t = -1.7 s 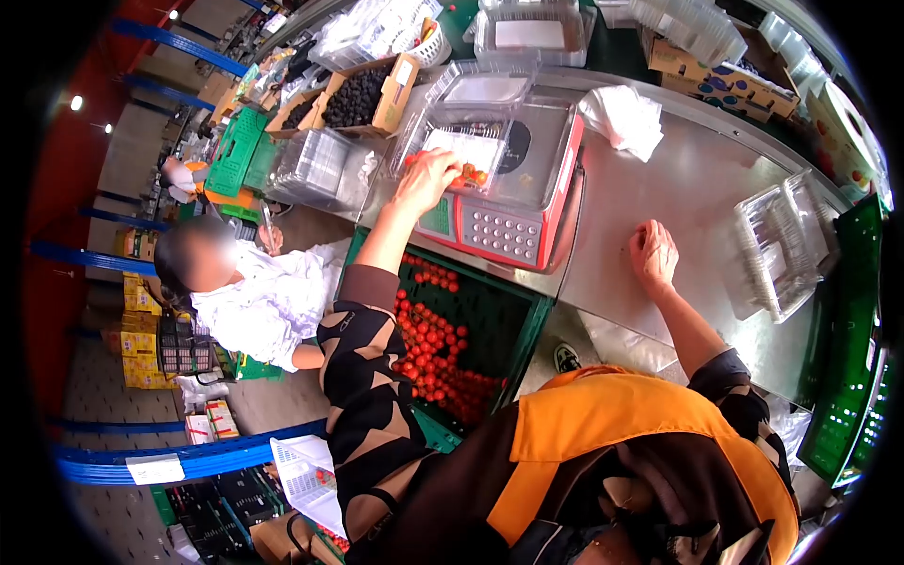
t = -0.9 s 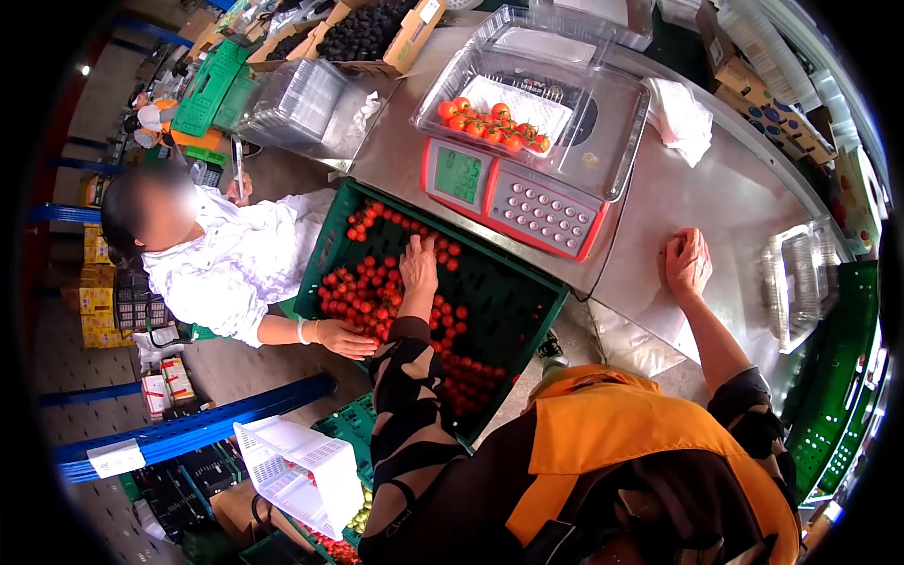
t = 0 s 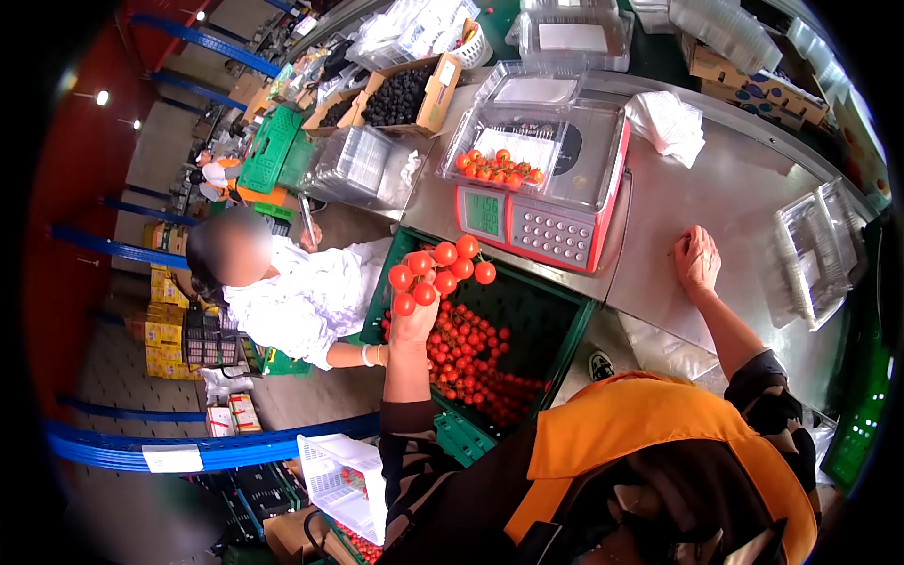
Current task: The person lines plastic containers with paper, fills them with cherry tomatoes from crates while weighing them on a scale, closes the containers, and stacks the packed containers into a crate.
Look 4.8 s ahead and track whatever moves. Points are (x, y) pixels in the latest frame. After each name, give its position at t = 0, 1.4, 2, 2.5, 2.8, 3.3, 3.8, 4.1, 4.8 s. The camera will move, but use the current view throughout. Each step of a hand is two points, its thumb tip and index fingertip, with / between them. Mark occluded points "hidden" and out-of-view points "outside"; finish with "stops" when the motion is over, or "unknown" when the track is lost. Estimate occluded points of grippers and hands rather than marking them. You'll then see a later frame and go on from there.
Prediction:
bunch of cherry tomatoes: (439, 271) (507, 143) (507, 143) (507, 143) (507, 143) (507, 143) (507, 143) hidden hidden
long bunch of cherry tomatoes: hidden (504, 392) (459, 349) (414, 265) (437, 232) (464, 259) (452, 165) (510, 139) (509, 134)
single cherry tomato: hidden hidden hidden (483, 240) (524, 208) (552, 249) (611, 297) (624, 318) (585, 323)
left hand: (430, 273)/(427, 257) (507, 392)/(509, 381) (448, 360)/(443, 350) (392, 280)/(389, 255) (416, 243)/(413, 216) (444, 270)/(446, 245) (426, 170)/(423, 152) (494, 120)/(495, 115) (567, 302)/(572, 296)
right hand: (686, 239)/(690, 237) (682, 238)/(685, 234) (683, 238)/(686, 235) (687, 240)/(690, 237) (659, 234)/(662, 235) (546, 259)/(541, 268) (612, 298)/(607, 296) (625, 318)/(619, 316) (581, 339)/(585, 315)

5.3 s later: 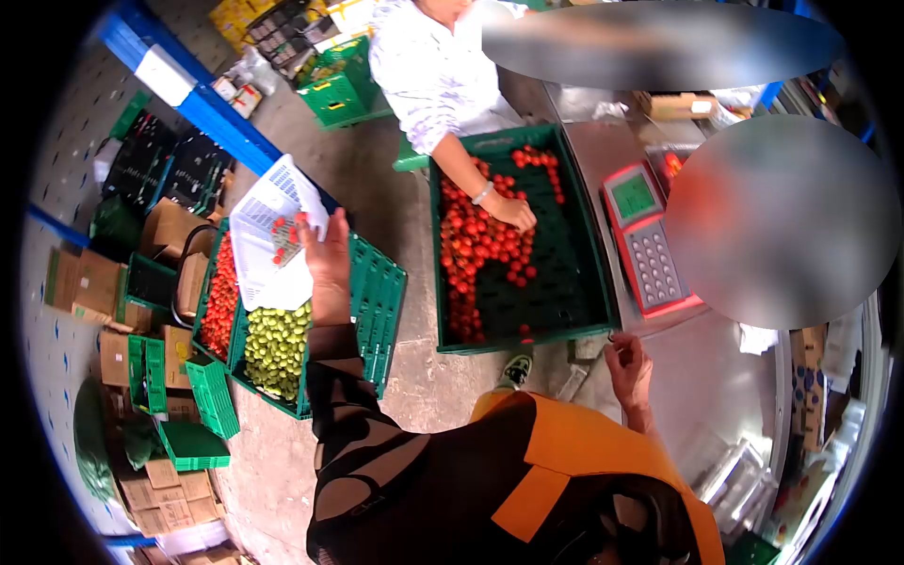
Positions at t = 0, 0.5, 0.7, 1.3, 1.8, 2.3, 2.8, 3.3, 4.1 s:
bunch of cherry tomatoes: hidden hidden hidden (471, 320) (514, 277) (576, 206) (590, 207) (599, 172) (697, 189)
left hand: (316, 220)/(327, 216) (462, 321)/(469, 317) (462, 312)/(470, 307) (470, 310)/(478, 309) (510, 274)/(519, 267) (584, 198)/(593, 179) (604, 202)/(612, 179) (627, 174)/(633, 150) (694, 203)/(708, 204)
right hand: (611, 349)/(617, 342) (687, 378)/(689, 379) stops

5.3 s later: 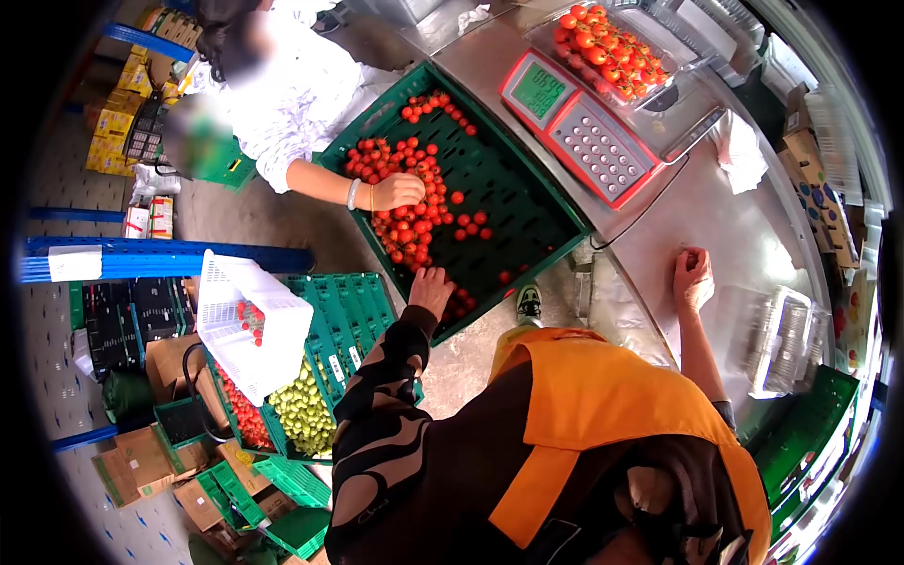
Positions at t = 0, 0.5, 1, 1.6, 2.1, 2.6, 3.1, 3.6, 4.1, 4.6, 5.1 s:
clear clamshell container with tomato label: (619, 54) (619, 54) (619, 54) (619, 54) (619, 54) (619, 54) (619, 54) (613, 54) (618, 59) (717, 251) (694, 282)
bunch of cherry tomatoes: (455, 301) (458, 291) (474, 161) (610, 2) (624, 57) (601, 41) (601, 41) hidden hidden hidden hidden
left hand: (443, 292)/(447, 290) (449, 280)/(452, 278) (457, 148)/(449, 130) outside (647, 39)/(657, 36) (399, 191)/(401, 184) (435, 212)/(438, 208) (505, 9)/(509, 26) (577, 19)/(552, 19) (691, 242)/(669, 224) (661, 302)/(653, 301)

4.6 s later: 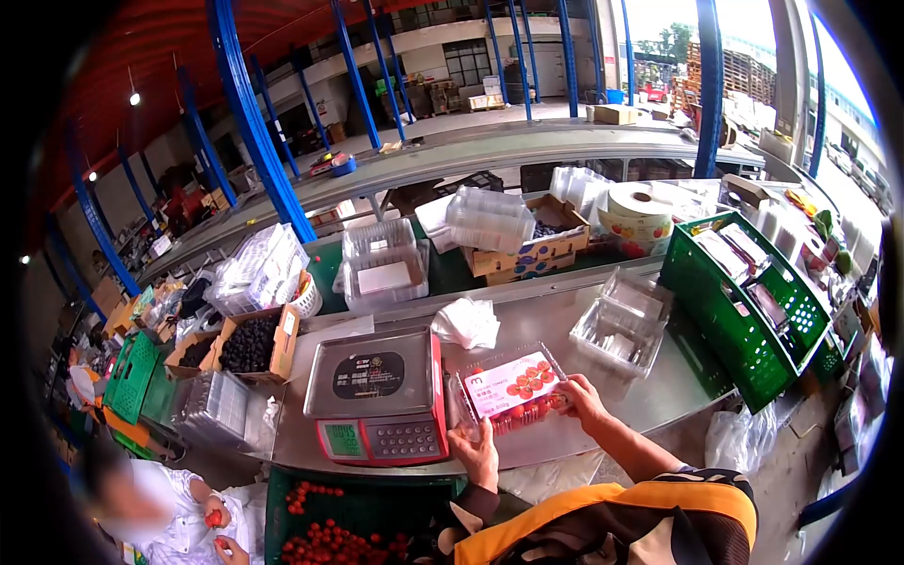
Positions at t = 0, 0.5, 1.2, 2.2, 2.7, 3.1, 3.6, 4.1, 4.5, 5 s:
clear clamshell container with tomato label: (514, 391) (535, 414) (534, 409) (566, 423) (579, 427) (715, 347) (780, 294) (764, 304) stops
left hand: (484, 421)/(467, 429) (523, 456)/(522, 459) (522, 457)/(521, 458) (570, 490)/(576, 485) (558, 464)/(564, 456) (714, 420)/(689, 381) (704, 394)/(704, 393) (683, 423)/(684, 422) (617, 482)/(616, 479) (621, 394)/(618, 377)
right hand: (559, 382)/(558, 382) (595, 394)/(592, 401) (592, 399)/(588, 403) (598, 435)/(584, 444) (617, 444)/(601, 445) (758, 362)/(731, 342) (798, 293)/(786, 295) (751, 279)/(748, 274) (608, 363)/(610, 366) (616, 359)/(620, 360)

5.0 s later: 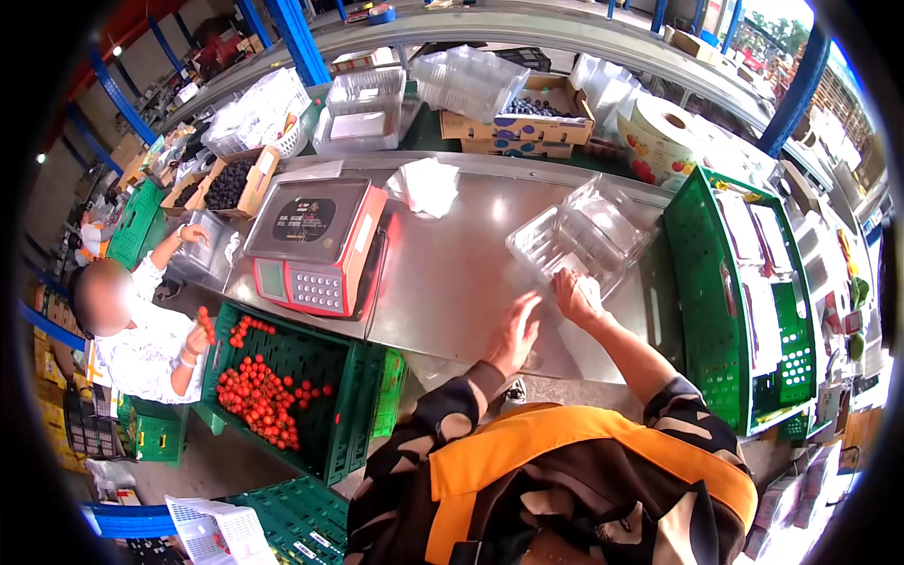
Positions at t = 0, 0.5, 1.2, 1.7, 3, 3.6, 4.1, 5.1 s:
clear clamshell container with label: (579, 243) (590, 202) (446, 70) (306, 208) stops
white paper liner sheet: (428, 185) (428, 185) (364, 188) (251, 203) (294, 231) stops
bunch of cherry tomatoes: hidden hidden hidden hidden (271, 390) (267, 370) (224, 335) (281, 229)
left hand: (536, 323)/(539, 301) (467, 198)/(465, 190) (359, 216)/(361, 212) (234, 234)/(232, 229) (268, 388)/(266, 390) (260, 374)/(261, 371) (213, 336)/(215, 322) (240, 257)/(244, 249)
right hand: (557, 281)/(562, 284) (610, 223)/(613, 224) (457, 152)/(454, 138) (288, 258)/(288, 250) (421, 291)/(416, 278) stops

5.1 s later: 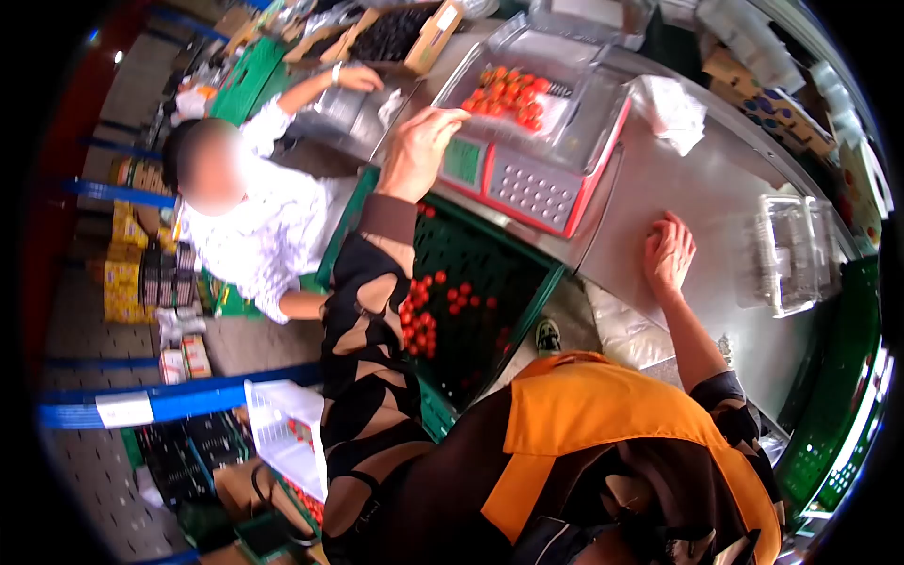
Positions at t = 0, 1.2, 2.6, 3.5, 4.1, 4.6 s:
bunch of cherry tomatoes: hidden (403, 329) (414, 100) (523, 81) stops
left hand: (452, 133)/(461, 122) (390, 323)/(384, 327) (388, 65)/(386, 50) (554, 118)/(561, 104) (409, 336)/(409, 334) (393, 312)/(392, 310)

